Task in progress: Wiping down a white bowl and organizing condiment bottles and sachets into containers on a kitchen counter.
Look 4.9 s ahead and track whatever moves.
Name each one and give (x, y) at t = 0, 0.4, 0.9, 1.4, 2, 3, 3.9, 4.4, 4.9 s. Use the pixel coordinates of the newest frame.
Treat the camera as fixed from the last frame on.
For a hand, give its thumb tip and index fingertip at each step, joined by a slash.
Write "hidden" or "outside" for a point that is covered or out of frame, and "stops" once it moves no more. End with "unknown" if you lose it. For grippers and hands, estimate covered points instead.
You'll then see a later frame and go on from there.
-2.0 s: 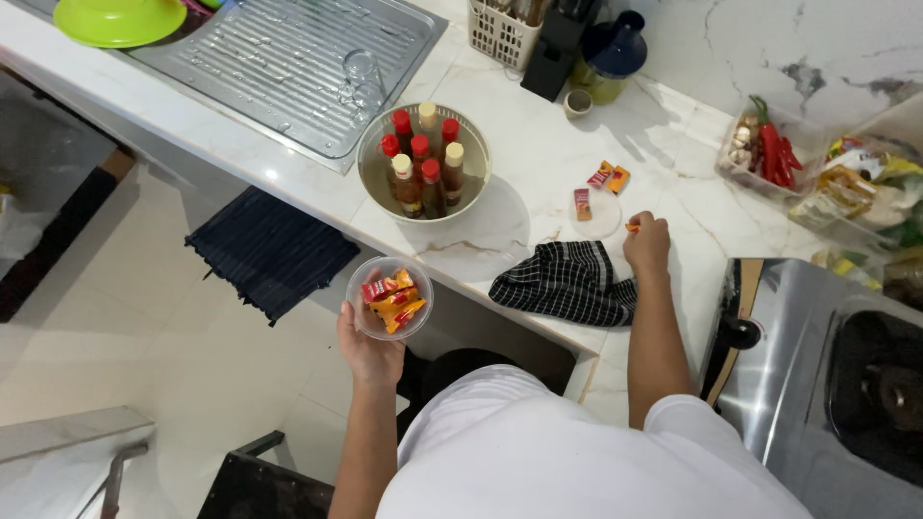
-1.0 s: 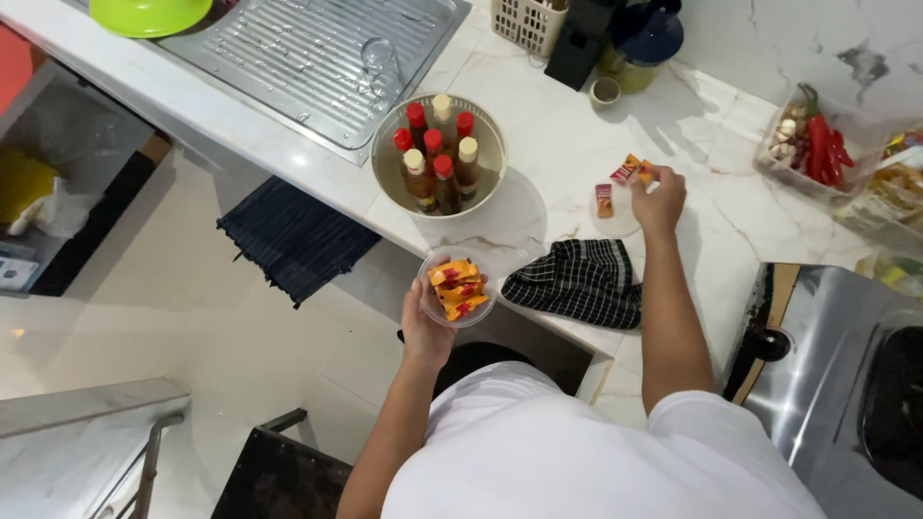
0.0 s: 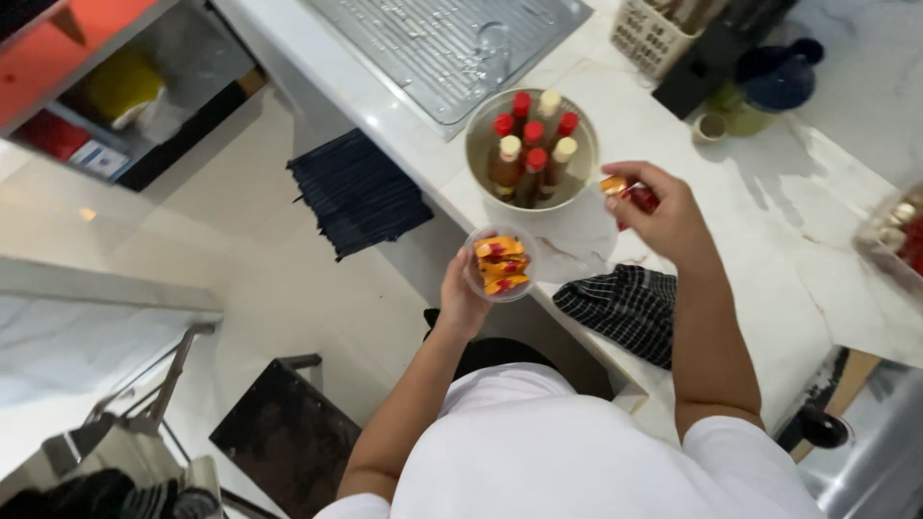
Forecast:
clear round plastic container: (500, 264) (494, 261) (489, 266) (488, 276) (481, 276) (466, 273) (491, 288) (503, 290) (495, 282)
clear round plastic lid: (701, 255) (701, 255) (701, 255) (700, 246) (734, 258) (755, 267) (755, 267) (744, 260) (745, 231)
pair of red and orange sachets: (623, 193) (493, 257) (488, 260) hidden hidden hidden hidden hidden hidden
small red and orange sachet: (693, 239) (693, 239) (693, 239) (693, 239) (693, 239) (682, 221) (494, 272) (509, 274) (498, 266)
left hand: (459, 249)/(494, 233) (456, 247)/(491, 232) (451, 255)/(485, 237) (453, 260)/(487, 247) (442, 264)/(473, 251) (428, 265)/(458, 250) (468, 276)/(479, 257) (480, 276)/(493, 258) (468, 270)/(481, 253)
right hand: (611, 196)/(609, 170) (490, 261)/(476, 224) (506, 263)/(497, 219) (673, 233)/(705, 213) (687, 250)/(761, 232) (663, 221)/(677, 220) (611, 242)/(626, 227) (707, 256)/(768, 246) (730, 217)/(740, 208)

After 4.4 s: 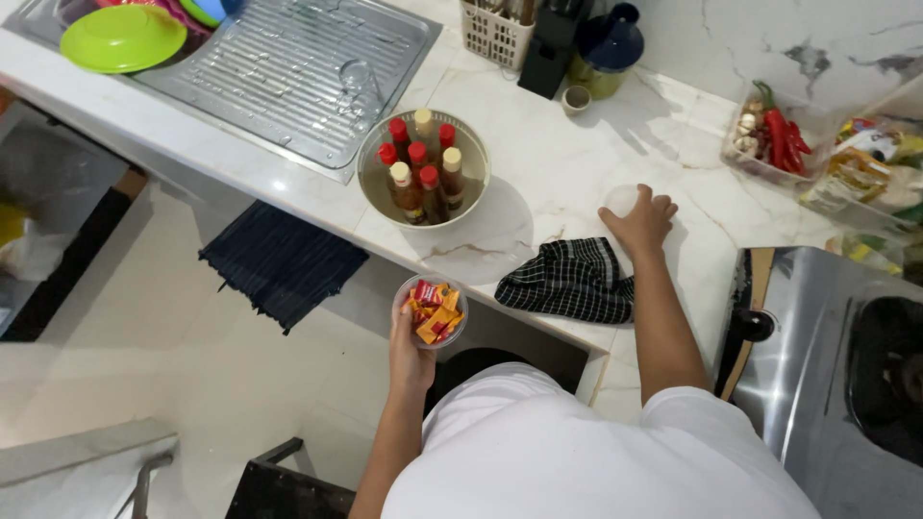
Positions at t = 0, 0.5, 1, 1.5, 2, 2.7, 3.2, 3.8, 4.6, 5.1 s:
clear round plastic container: (431, 311) (422, 306) (378, 306) (385, 305) (371, 313) (412, 310) (421, 323) (435, 327) (395, 304) (399, 306)
clear round plastic lid: (627, 206) (611, 183) (398, 294) (374, 314) (360, 322) (405, 316) (417, 324) (430, 326) (388, 309) (393, 308)
left hand: (404, 306)/(412, 285) (391, 305)/(400, 284) (340, 315)/(361, 285) (345, 318)/(357, 287) (351, 322)/(343, 297) (386, 313)/(390, 294) (394, 308)/(403, 309) (414, 308)/(424, 310) (363, 312)/(386, 295) (402, 311)/(405, 300)
right hand: (600, 214)/(643, 187) (597, 175)/(602, 165) (400, 246)/(393, 246) (367, 271)/(369, 265) (379, 282)/(372, 271) (416, 290)/(407, 283) (422, 299)/(409, 299) (424, 297)/(421, 305) (419, 296)/(405, 285) (418, 287)/(408, 281)

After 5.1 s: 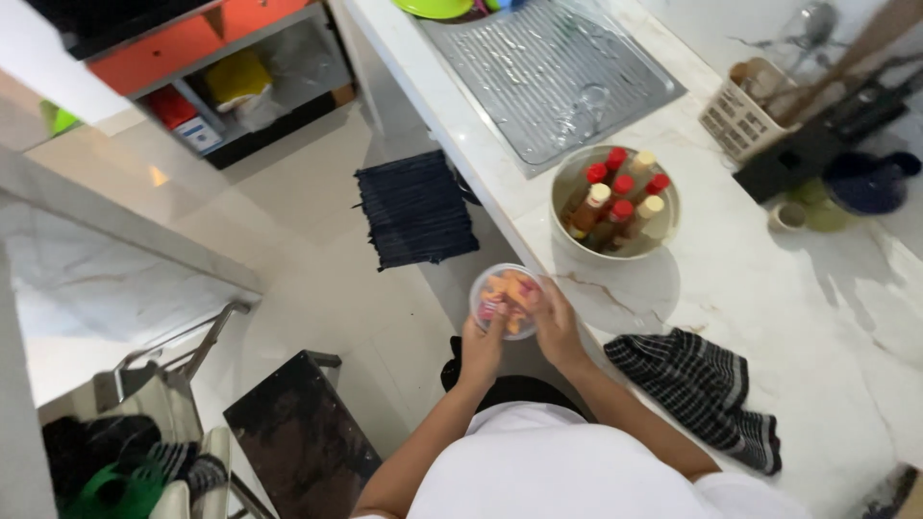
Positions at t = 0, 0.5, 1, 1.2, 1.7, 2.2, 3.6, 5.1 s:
clear round plastic container: (506, 301) (517, 345) (519, 336) (528, 338) (589, 348) (723, 352) (735, 316) (734, 346)
clear round plastic lid: (506, 300) (517, 343) (520, 334) (529, 337) (590, 347) (725, 350) (740, 311) (735, 342)
black checkered towel: (697, 389) (697, 389) (697, 389) (697, 389) (697, 389) (697, 389) (730, 318) (750, 372)
left hand: (506, 307)/(511, 300) (501, 303)/(504, 295) (493, 297)/(510, 307) (516, 301)/(525, 310) (583, 307)/(587, 312) (720, 321)/(720, 322) (704, 275)/(734, 280) (767, 326)/(771, 282)
right hand: (534, 295)/(526, 285) (527, 319)/(518, 297) (551, 311)/(533, 299) (555, 314)/(539, 304) (613, 322)/(598, 312) (765, 346)/(746, 334) (714, 341)/(734, 327) (747, 351)/(733, 333)

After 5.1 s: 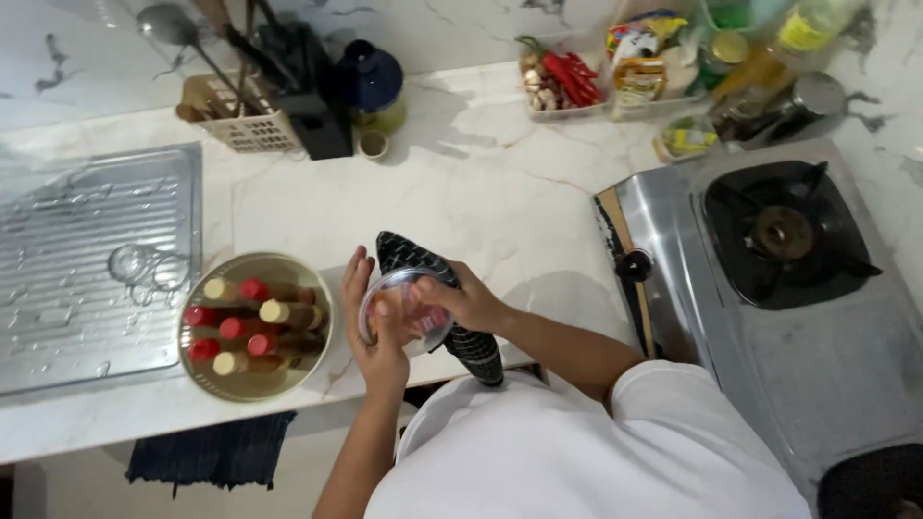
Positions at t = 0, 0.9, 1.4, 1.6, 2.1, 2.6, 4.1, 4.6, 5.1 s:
clear round plastic container: (407, 310) (371, 310) (370, 320) (340, 312) (402, 303) (414, 289) (435, 270) (441, 274) (430, 254)
clear round plastic lid: (404, 307) hidden hidden (338, 308) (399, 302) (414, 286) (429, 266) (439, 271) (430, 251)
black checkered towel: (440, 300) (406, 299) (404, 314) (382, 348) (432, 279) (468, 281) (471, 287) (472, 276) (483, 231)
left hand: (384, 304)/(356, 261) (376, 302)/(372, 278) (358, 306)/(360, 282) (300, 317)/(313, 282) (359, 300)/(361, 259) (392, 274)/(400, 256) (426, 260)/(433, 237) (419, 248)/(440, 237) (406, 242)/(423, 225)
right hand: (422, 290)/(410, 278) (379, 341)/(368, 284) (391, 350)/(376, 297) (392, 366)/(374, 335) (441, 243)/(414, 247) (451, 235)/(463, 263) (452, 238)/(450, 255) (462, 238)/(444, 245) (465, 227)/(466, 243)

